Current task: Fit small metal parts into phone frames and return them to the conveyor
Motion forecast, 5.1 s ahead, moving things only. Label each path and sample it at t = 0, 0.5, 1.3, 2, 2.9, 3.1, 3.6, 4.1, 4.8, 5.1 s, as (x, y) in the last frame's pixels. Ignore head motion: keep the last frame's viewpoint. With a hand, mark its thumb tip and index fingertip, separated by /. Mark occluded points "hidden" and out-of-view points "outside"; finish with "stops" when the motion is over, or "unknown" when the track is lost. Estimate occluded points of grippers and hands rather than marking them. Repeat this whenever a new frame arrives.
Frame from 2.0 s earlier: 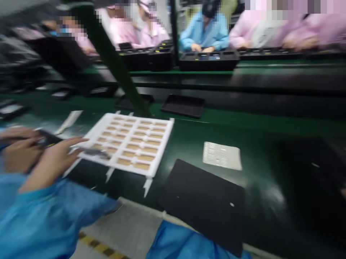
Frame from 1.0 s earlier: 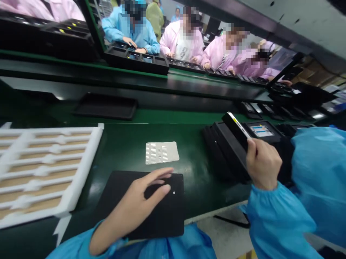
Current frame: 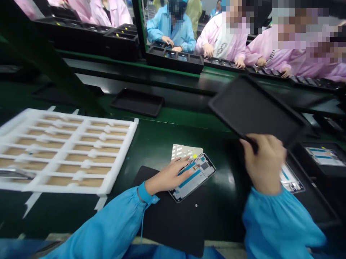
phone frame with blue strips: (192, 178) (192, 186) (190, 193) (183, 193) (189, 193) (190, 194) (190, 189) (176, 179) (181, 181) (176, 187)
shallow black tray: (257, 112) (182, 112) stops
left hand: (195, 171)/(197, 161) (195, 182)/(198, 171) (196, 188)/(196, 185) (182, 195)/(189, 184) (185, 194)/(188, 192) (188, 195)/(190, 193) (178, 193)/(189, 190) (183, 167)/(184, 168) (180, 176)/(186, 174) (171, 190)/(178, 185)
right hand: (244, 140)/(245, 137) (199, 128)/(195, 128) (193, 145)/(194, 149) (194, 204)/(194, 201) (203, 195)/(203, 199) (204, 197)/(198, 196) (205, 196)/(195, 190) (186, 149)/(184, 153) (197, 160)/(201, 158) (191, 191)/(182, 188)

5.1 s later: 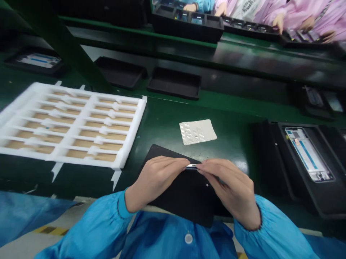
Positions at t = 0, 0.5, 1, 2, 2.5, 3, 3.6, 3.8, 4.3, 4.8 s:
phone frame with blue strips: (189, 167) (187, 171) (187, 174) (116, 169) (16, 157) (42, 165) (164, 180) (164, 182) (166, 189) (168, 194)
left hand: (183, 169)/(191, 165) (181, 173)/(189, 171) (181, 174)/(188, 173) (101, 169)/(112, 165) outside/(2, 150) (15, 164)/(37, 151) (155, 178)/(161, 169) (154, 178)/(160, 174) (149, 191)/(150, 191) (150, 196)/(144, 202)
right hand: (206, 172)/(197, 168) (202, 177)/(191, 171) (203, 182)/(195, 173) (209, 175)/(209, 161) (205, 171)/(204, 163) unknown

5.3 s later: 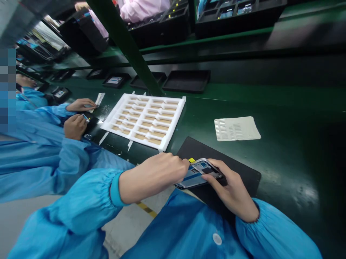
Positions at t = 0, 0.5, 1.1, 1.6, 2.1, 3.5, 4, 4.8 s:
phone frame with blue strips: (197, 174) (196, 178) (198, 174) (201, 172) (197, 170) (109, 127) (113, 127) hidden
left hand: (176, 168)/(176, 174) (179, 175)/(174, 178) (173, 170)/(182, 177) (182, 170)/(187, 173) (181, 168)/(189, 150) (106, 122)/(104, 125) (112, 125)/(110, 121) (305, 220)/(305, 176)
right hand: (205, 174)/(202, 162) (203, 176)/(201, 165) (205, 174)/(204, 164) (208, 174)/(207, 163) (209, 169)/(211, 158) unknown

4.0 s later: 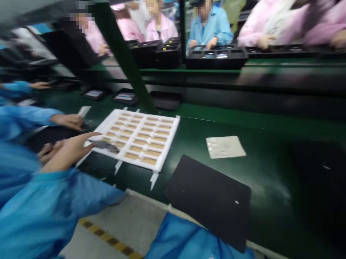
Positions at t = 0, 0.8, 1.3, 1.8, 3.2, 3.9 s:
phone frame with blue strips: (104, 146) hidden hidden (110, 142) stops
phone frame with blue strips: hidden outside (233, 171) (226, 178) (220, 185) (225, 176)
shallow black tray: hidden outside outside (250, 100) (213, 104) (213, 104)
left hand: (104, 143)/(99, 139) (294, 227)/(286, 187) (238, 160)/(236, 155) (229, 171)/(233, 167) (228, 178)/(224, 177) (226, 184)/(232, 174)

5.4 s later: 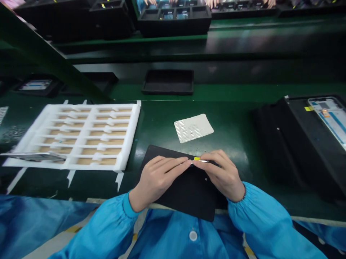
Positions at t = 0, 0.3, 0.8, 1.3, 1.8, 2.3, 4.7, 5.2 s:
phone frame with blue strips: (191, 162) (187, 161) (180, 157) (179, 158) (176, 168) (176, 169) hidden hidden
phone frame with blue strips: (332, 121) (332, 121) (332, 121) (332, 121) (332, 121) (332, 121) hidden (329, 114)
left hand: (181, 169)/(191, 163) (181, 159)/(191, 156) (184, 146)/(189, 146) (184, 147)/(189, 145) (173, 170)/(179, 167) (171, 170)/(176, 168) unknown
right hand: (204, 165)/(192, 164) (201, 135)/(197, 134) (190, 126)/(188, 130) (200, 111)/(201, 113) (188, 172)/(181, 167) (186, 170)/(181, 166) unknown

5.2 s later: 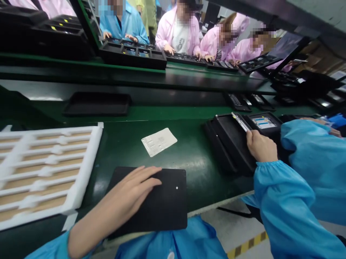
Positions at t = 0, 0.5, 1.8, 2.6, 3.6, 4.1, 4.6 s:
phone frame with blue strips: (242, 124) (240, 127) (173, 173) (156, 178) (155, 178) (167, 173) (172, 173)
shallow black tray: (240, 138) (240, 138) (220, 124) (145, 107) stops
left hand: (147, 186)/(160, 183) (177, 190)/(184, 191) (170, 168)/(171, 172) (159, 170)/(157, 172) (159, 171)/(162, 170) unknown
right hand: (248, 133)/(252, 133) (241, 137)/(246, 127) (219, 138)/(222, 135) (160, 138)/(160, 141) (169, 129)/(172, 131) (174, 176)/(171, 164) (175, 171)/(178, 172)

